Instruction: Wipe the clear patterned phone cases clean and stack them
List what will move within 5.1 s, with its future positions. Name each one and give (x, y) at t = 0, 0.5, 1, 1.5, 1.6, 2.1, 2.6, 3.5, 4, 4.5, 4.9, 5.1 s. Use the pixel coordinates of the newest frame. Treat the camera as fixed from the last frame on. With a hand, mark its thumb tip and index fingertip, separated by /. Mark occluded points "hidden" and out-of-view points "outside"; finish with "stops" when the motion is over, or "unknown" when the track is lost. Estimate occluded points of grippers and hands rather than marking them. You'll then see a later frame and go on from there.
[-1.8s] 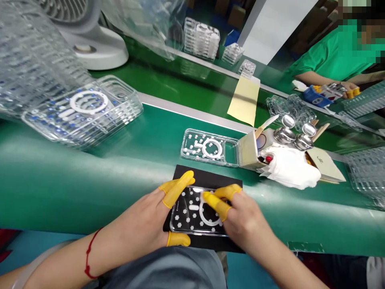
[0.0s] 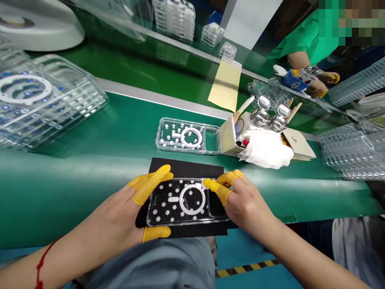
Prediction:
clear flower-patterned phone case: (188, 201) (187, 202) (190, 185) (185, 201) (183, 199) stops
small white wiping pad: (205, 184) (190, 207) (256, 178) (153, 224) (172, 199) (142, 220) (177, 176) (177, 220) (191, 192) (200, 237) (204, 216) (227, 224)
left hand: (166, 222)/(169, 176) (166, 218)/(169, 177) (164, 190)/(171, 166) (166, 224)/(165, 172) (164, 227)/(162, 171) (165, 221)/(156, 165) (163, 229)/(154, 162) (167, 220)/(167, 172) (165, 219)/(163, 170) (165, 218)/(167, 171) (171, 222)/(172, 171) (171, 220)/(170, 171)
right hand: (223, 186)/(203, 183) (209, 200)/(193, 206) (255, 180)/(256, 173) (181, 215)/(163, 207) (188, 209)/(171, 202) (165, 213)/(150, 204) (191, 195)/(170, 191) (193, 218)/(178, 210) (210, 201)/(189, 193) (228, 250)/(204, 239) (221, 231)/(212, 232) (240, 233)/(229, 223)

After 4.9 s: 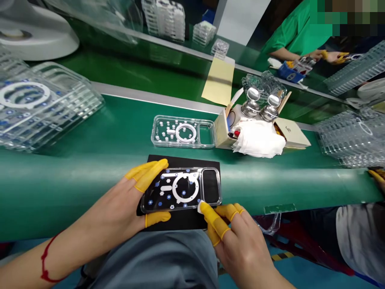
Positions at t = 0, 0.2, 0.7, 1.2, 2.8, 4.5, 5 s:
clear flower-patterned phone case: (182, 189) (181, 189) (175, 200) (173, 207) (203, 211) (5, 97) (6, 96)
small white wiping pad: (200, 207) (222, 212) (235, 183) (227, 183) hidden hidden (246, 110)
left hand: (169, 214)/(167, 166) (168, 212)/(165, 166) (155, 223)/(151, 174) (162, 238)/(109, 166) (187, 250)/(123, 171) (32, 109)/outside (167, 146)/(170, 113)
right hand: (216, 219)/(208, 221) (234, 220)/(223, 211) (241, 195)/(237, 186) (235, 194)/(229, 186) (225, 192)/(213, 192) unknown

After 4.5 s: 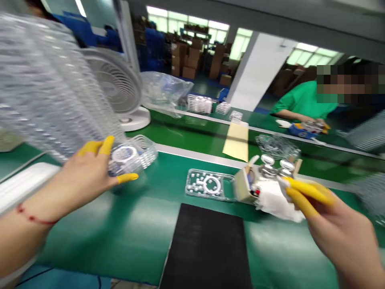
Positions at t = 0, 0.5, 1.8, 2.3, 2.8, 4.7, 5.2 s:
clear flower-patterned phone case: (211, 185) (212, 182) (217, 250) (216, 248) (215, 249) (219, 247) hidden
small white wiping pad: hidden (266, 168) (206, 246) (196, 260) hidden (227, 230) (264, 234)
left hand: (137, 166)/(117, 140) (199, 193)/(203, 165) (196, 283)/(201, 219) (198, 280)/(198, 215) (196, 286)/(195, 211) (197, 270)/(198, 218) unknown

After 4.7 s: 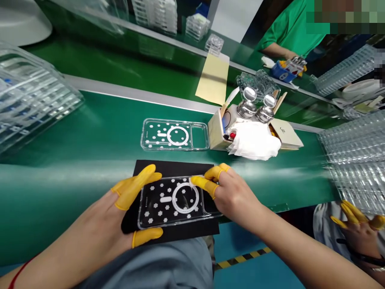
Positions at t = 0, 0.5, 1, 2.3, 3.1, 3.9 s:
clear flower-patterned phone case: (181, 200) hidden hidden (176, 199) (177, 199) (169, 201)
small white wiping pad: (192, 181) (230, 181) (174, 179) (181, 175) (179, 186) (227, 194)
right hand: (207, 182)/(193, 183) (246, 188)/(228, 180) (181, 193)/(172, 185) (201, 180)/(180, 177) (192, 195)/(175, 197) (229, 204)/(227, 198)

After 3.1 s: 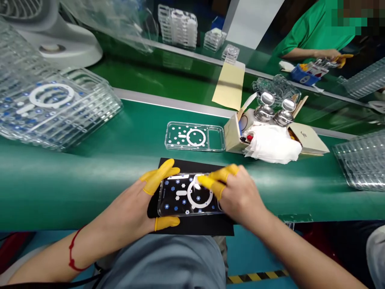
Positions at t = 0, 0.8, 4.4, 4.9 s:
small white wiping pad: (198, 181) (244, 193) hidden hidden
left hand: (177, 217)/(175, 170) (169, 214)/(168, 168) unknown
right hand: (210, 191)/(194, 191) (246, 204)/(244, 196) unknown

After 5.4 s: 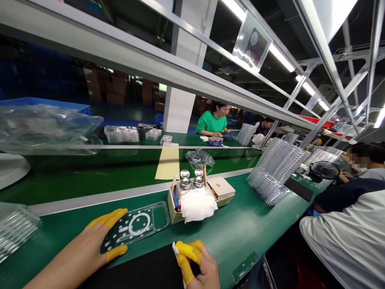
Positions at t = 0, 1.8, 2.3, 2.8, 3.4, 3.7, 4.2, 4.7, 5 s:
clear flower-patterned phone case: (136, 226) hidden hidden hidden outside outside outside outside outside
small white wiping pad: (176, 249) (186, 180) (159, 270) outside outside outside outside outside outside
right hand: (181, 252)/(175, 248) (194, 185)/(188, 185) (165, 275)/(155, 268) outside outside outside outside outside outside

